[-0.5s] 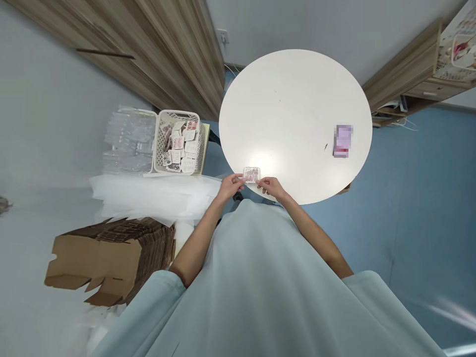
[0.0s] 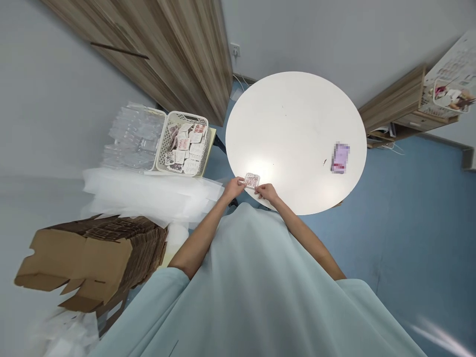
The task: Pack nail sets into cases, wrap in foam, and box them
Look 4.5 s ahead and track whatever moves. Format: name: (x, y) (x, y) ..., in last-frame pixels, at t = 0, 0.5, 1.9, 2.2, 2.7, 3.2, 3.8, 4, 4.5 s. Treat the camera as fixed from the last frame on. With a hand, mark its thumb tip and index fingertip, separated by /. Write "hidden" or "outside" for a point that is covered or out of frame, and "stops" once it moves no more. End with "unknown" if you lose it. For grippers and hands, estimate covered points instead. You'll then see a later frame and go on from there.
white foam sheet: (152, 195) (152, 195) (162, 184) (190, 161) (263, 167) (286, 168) (281, 169) (283, 168) (286, 166)
left hand: (247, 184)/(245, 181) (222, 186)/(222, 182) (176, 203)/(175, 195) (193, 184)/(175, 173) (276, 169)/(268, 170) (305, 174)/(297, 176) (274, 169)/(269, 171) (270, 172)/(266, 171) (255, 188)/(258, 177)
right hand: (254, 187)/(256, 192) (246, 183)/(250, 189) (158, 188)/(171, 191) (196, 170)/(207, 173) (287, 168)/(288, 172) (307, 176)/(298, 183) (310, 174)/(304, 176) (309, 172)/(305, 175) (308, 169)/(308, 168)

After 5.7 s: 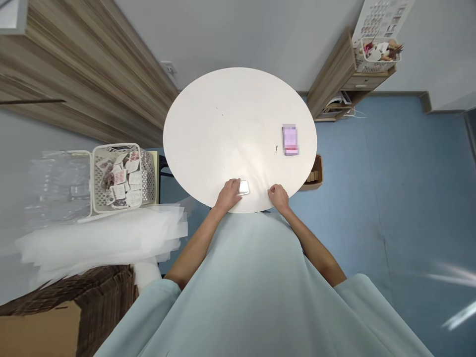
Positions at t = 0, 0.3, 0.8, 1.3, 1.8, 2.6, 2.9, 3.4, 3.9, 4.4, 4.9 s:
white foam sheet: (251, 171) (251, 170) (246, 164) (233, 164) (234, 167) (235, 168) (234, 168) (234, 168) (234, 170) (234, 168) (238, 163)
left hand: (239, 197)/(242, 180) (238, 197)/(242, 181) (242, 195)/(241, 182) (235, 192)/(236, 193) (232, 192)/(233, 195) (245, 198)/(246, 190) (243, 202)/(247, 193) (243, 198)/(246, 190) (241, 197)/(239, 190) (234, 191)/(235, 189) (232, 183)/(233, 186)
right hand: (271, 191)/(269, 191) (271, 191)/(271, 191) (250, 191)/(250, 193) (238, 200)/(238, 202) (246, 191)/(249, 190) (247, 191)/(251, 190) (246, 193)/(253, 194) (252, 194)/(243, 190) (247, 196)/(244, 193) (244, 189)/(244, 185) (246, 179)/(248, 175)

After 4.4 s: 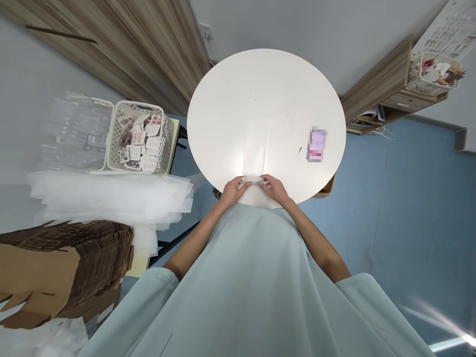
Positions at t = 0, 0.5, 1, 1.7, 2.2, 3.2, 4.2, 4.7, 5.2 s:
white foam sheet: (254, 160) (257, 156) (258, 154) (256, 160) (256, 158) (256, 169) (256, 170) (255, 182) (257, 172)
left hand: (248, 183)/(249, 180) (246, 174)/(247, 177) (248, 175)/(258, 169) (252, 180)/(250, 178) (252, 171)/(248, 174) (250, 183)/(250, 178) (252, 180)/(259, 170) (254, 186)/(256, 181) (258, 177)/(250, 169)
right hand: (259, 183)/(258, 179) (261, 173)/(264, 169) (256, 183)/(254, 172) (262, 180)/(260, 177) (264, 173)/(266, 167) (261, 183)/(260, 176) (257, 183)/(257, 172) (258, 187)/(257, 182) (264, 171)/(261, 169)

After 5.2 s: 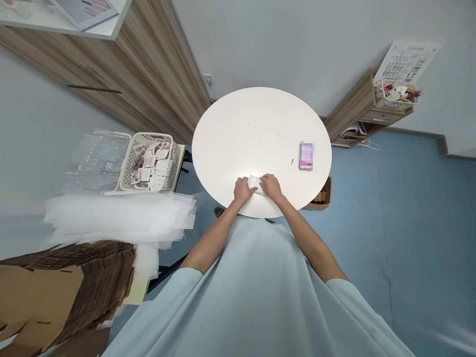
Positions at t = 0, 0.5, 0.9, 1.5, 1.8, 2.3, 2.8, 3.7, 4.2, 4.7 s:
white foam sheet: (255, 184) (247, 192) (224, 190) (217, 193) (221, 189) stops
brown cardboard mailer box: (37, 300) (37, 300) (37, 300) (37, 300) (37, 300) (37, 300) (37, 296) outside (243, 164) (262, 179)
left hand: (256, 188)/(249, 181) (240, 192)/(237, 191) (218, 195)/(216, 190) (200, 201)/(200, 194) (106, 257)/(109, 247) (72, 300)/(81, 291) (67, 298)/(85, 288) outside (243, 192)/(258, 187) (260, 199)/(272, 196)
right hand: (262, 183)/(259, 181) (250, 200)/(250, 194) (224, 199)/(226, 190) (211, 198)/(214, 188) (152, 225)/(161, 216) (59, 292)/(64, 283) (85, 299)/(90, 293) outside/(29, 233) (270, 176)/(270, 183) (285, 190)/(284, 193)

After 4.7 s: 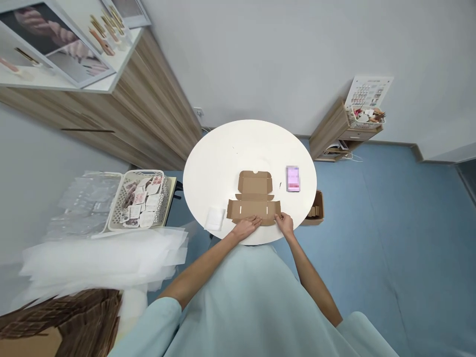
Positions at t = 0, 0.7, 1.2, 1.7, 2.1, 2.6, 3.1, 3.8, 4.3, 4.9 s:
left hand: (253, 225)/(264, 220) (236, 223)/(242, 221) (235, 219)/(235, 206) (232, 214)/(231, 204) (233, 215)/(231, 214) (241, 214)/(239, 211) (240, 215)/(240, 215) stops
right hand: (276, 214)/(276, 217) (258, 202)/(265, 187) (259, 225)/(263, 197) (259, 223)/(263, 198) (258, 223)/(263, 198) (258, 224)/(262, 197) (264, 218)/(270, 200) (272, 216)/(272, 217) stops

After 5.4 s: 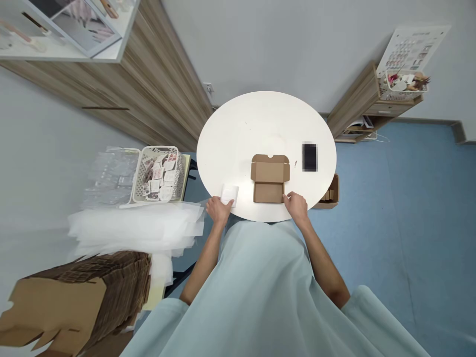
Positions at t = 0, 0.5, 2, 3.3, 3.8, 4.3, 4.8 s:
white foam sheet: (229, 195) (245, 189) (268, 192) (268, 192) (268, 192) hidden hidden
brown cardboard mailer box: (269, 182) (270, 184) (268, 182) (268, 182) (269, 184) (270, 196) (271, 198)
left hand: (231, 200)/(221, 199) (241, 191)/(237, 187) (261, 192)/(262, 189) (249, 171)/(244, 165) (255, 180)/(251, 169) (258, 204)/(255, 187) (255, 211)/(257, 198)
right hand: (285, 196)/(286, 197) (282, 190)/(282, 188) (274, 190)/(273, 191) (288, 165)/(289, 164) (283, 175)/(285, 170) (284, 202)/(283, 189) (286, 211)/(287, 198)

